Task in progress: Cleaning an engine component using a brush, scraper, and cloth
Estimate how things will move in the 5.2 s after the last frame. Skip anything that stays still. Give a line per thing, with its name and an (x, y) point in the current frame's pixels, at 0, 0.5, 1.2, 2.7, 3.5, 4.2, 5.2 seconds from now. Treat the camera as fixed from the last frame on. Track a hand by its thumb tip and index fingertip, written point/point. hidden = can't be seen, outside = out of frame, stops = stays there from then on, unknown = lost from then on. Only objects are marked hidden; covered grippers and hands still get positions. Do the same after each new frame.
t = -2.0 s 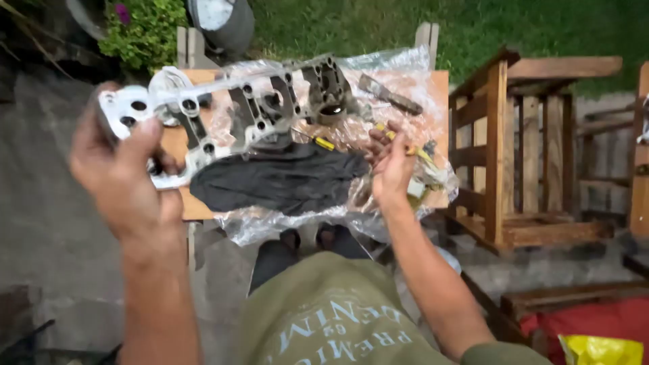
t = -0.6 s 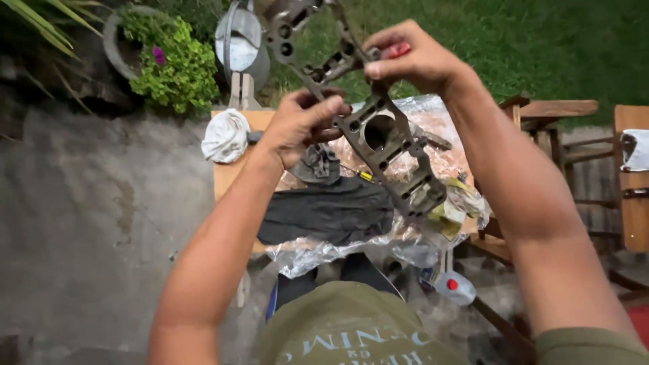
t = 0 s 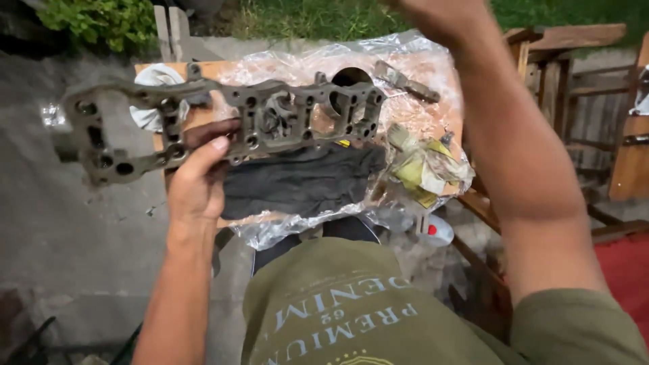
ladder-shaped metal engine part: (225, 122) (184, 133) (254, 129) (278, 121) stops
red-handled paintbrush: (375, 70) (411, 103) (437, 91) (389, 92) (385, 79) (381, 90) (388, 107)
left hand: (227, 141)/(223, 123) (167, 169)/(168, 143) (224, 152)/(232, 139) (261, 141)/(261, 130) stops
right hand: (390, 8)/outside (417, 104)/(407, 99) (435, 86)/(435, 78) (383, 93)/(383, 90) (375, 76)/(376, 79) (374, 87)/(378, 89) (380, 107)/(381, 107)

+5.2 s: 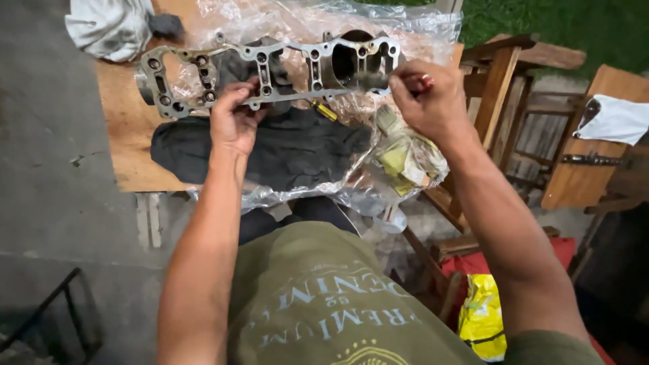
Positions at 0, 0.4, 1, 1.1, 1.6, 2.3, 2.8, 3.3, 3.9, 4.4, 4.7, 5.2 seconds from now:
ladder-shaped metal engine part: (267, 74) (267, 74) (268, 76) (266, 76) (231, 66) (229, 61) (318, 62) stops
red-handled paintbrush: (400, 82) (396, 81) (400, 78) (424, 72) (447, 109) (413, 81) (459, 89) (402, 67) (397, 59) (395, 57) (398, 49) (400, 46)
left hand: (246, 96)/(244, 89) (247, 97)/(246, 90) (247, 97)/(247, 90) (243, 96)/(244, 90) (203, 88)/(209, 84) (197, 86)/(200, 79) (293, 82)/(294, 76) stops
right hand: (392, 80)/(392, 80) (388, 77)/(389, 81) (392, 75)/(392, 75) (425, 64)/(422, 64) (460, 110)/(455, 107) (422, 81)/(420, 73) (498, 88)/(481, 90) (393, 65)/(390, 67) (389, 51)/(388, 57) (386, 54)/(383, 65) (390, 42)/(388, 48) (395, 40)/(392, 46)

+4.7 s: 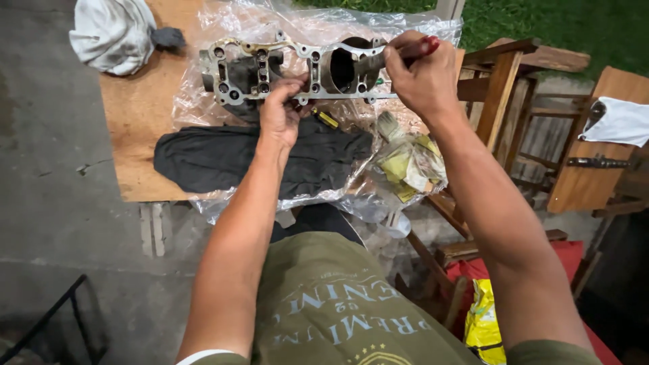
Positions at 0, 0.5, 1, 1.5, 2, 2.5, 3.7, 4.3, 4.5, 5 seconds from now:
ladder-shaped metal engine part: (317, 72) (318, 72) (318, 72) (317, 73) (319, 70) (316, 71) (195, 60) (199, 86) (221, 77) (225, 77)
red-handled paintbrush: (396, 56) (398, 52) (395, 55) (395, 91) (397, 81) (394, 77) (413, 95) (397, 70) (438, 73) (415, 53)
left hand: (297, 88)/(296, 84) (296, 88)/(298, 84) (297, 88)/(298, 84) (296, 91)/(297, 86) (298, 88)/(299, 82) (296, 88)/(296, 83) (166, 82)/(178, 83) (168, 107)/(179, 106) (194, 102)/(200, 96) (197, 99)/(201, 95)
right hand: (387, 49)/(386, 55) (393, 47)/(389, 53) (388, 51)/(382, 58) (387, 86)/(384, 89) (384, 80)/(383, 79) (378, 71)/(379, 73) (412, 95)/(408, 88) (395, 69)/(392, 62) (442, 67)/(438, 67) (407, 44)/(406, 55)

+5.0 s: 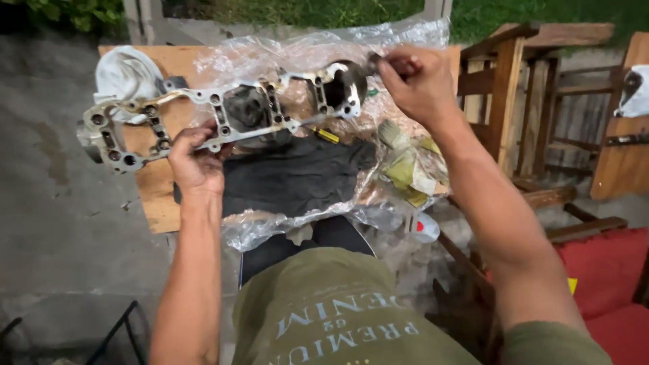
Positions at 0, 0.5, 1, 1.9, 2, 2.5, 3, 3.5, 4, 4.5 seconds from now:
ladder-shaped metal engine part: (222, 115) (225, 111) (184, 130) (221, 115) (215, 114) (217, 108) (223, 103) (222, 103) (231, 107) (227, 109)
red-handled paintbrush: (390, 67) (389, 62) (361, 83) (397, 78) (409, 75) (393, 96) (390, 86) (391, 90) (372, 94) (371, 74)
left hand: (199, 138)/(203, 134) (203, 134)/(206, 131) (163, 160)/(165, 154) (198, 142)/(201, 140) (193, 142)/(195, 139) (196, 130)/(199, 134) (202, 129)/(201, 129) (202, 128)/(202, 131) (217, 131)/(213, 131) (220, 132)/(217, 129)
right hand: (381, 60)/(382, 70) (393, 57)/(388, 57) (352, 83)/(346, 77) (397, 70)/(394, 74) (409, 71)/(406, 70) (388, 92)/(389, 93) (388, 81)/(387, 87) (388, 85)/(385, 86) (364, 94)/(363, 95) (364, 73)/(365, 70)

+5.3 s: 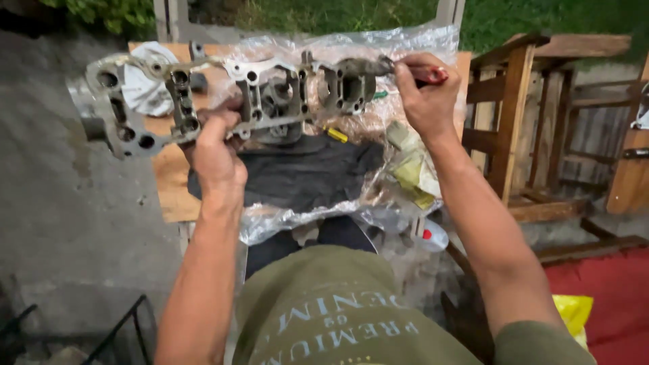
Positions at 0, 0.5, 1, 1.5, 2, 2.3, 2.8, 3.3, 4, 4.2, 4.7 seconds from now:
ladder-shaped metal engine part: (243, 95) (235, 96) (240, 50) (318, 30) (367, 59) (353, 60) (342, 65) (320, 61) (226, 180) (268, 176) (300, 162)
red-handled paintbrush: (396, 70) (394, 76) (418, 89) (414, 94) (418, 101) (413, 95) (413, 105) (405, 94) (350, 74) stops
left hand: (231, 116)/(234, 108) (226, 123)/(217, 128) (295, 74)/(294, 60) (382, 80)/(376, 86) (430, 112)/(423, 81) (427, 109)/(419, 85) (422, 105)/(410, 91) (411, 105)/(396, 83) (204, 212)/(210, 202) (236, 204)/(240, 198) (267, 181)/(266, 182)
right hand: (398, 63)/(396, 66) (400, 72)/(399, 68) (429, 86)/(424, 86) (429, 95)/(423, 89) (428, 96)/(425, 94) (427, 93)/(426, 92) (430, 101)/(427, 99) (419, 92)/(414, 93) (392, 156)/(396, 142) (384, 181)/(390, 168) (382, 199)/(387, 187)

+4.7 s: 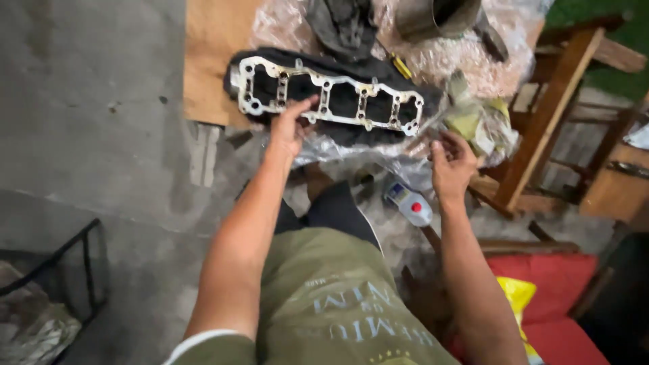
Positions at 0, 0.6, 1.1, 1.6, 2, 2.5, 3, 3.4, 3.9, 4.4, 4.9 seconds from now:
ladder-shaped metal engine part: (327, 98) (313, 102) (317, 91) stops
yellow-handled screwdriver: (399, 64) (394, 58) (441, 63) (486, 81) (474, 61) (522, 84) (507, 204) (330, 102) (284, 77) (274, 61) (308, 81)
grey rag: (343, 25) (343, 25) (351, 2) outside (485, 8) (515, 99) (451, 171) (281, 116) (258, 112) (254, 106) (270, 97)
left hand: (313, 98)/(308, 101) (319, 112)/(309, 120) outside outside (541, 77)/(540, 74) (501, 140)/outside (368, 251)/(370, 187) (297, 196)/(281, 190) (266, 136)/(250, 117) (263, 130)/(256, 107) (282, 139)/(284, 110)
right hand: (437, 142)/(445, 131) (393, 67)/(402, 54) (443, 71)/(450, 60) (505, 81)/(501, 84) (466, 45)/(458, 40) (543, 76)/(526, 68) (557, 176)/(547, 137) (329, 101)/(334, 96) (278, 86)/(279, 73) (264, 66)/(267, 59) (297, 86)/(297, 73)

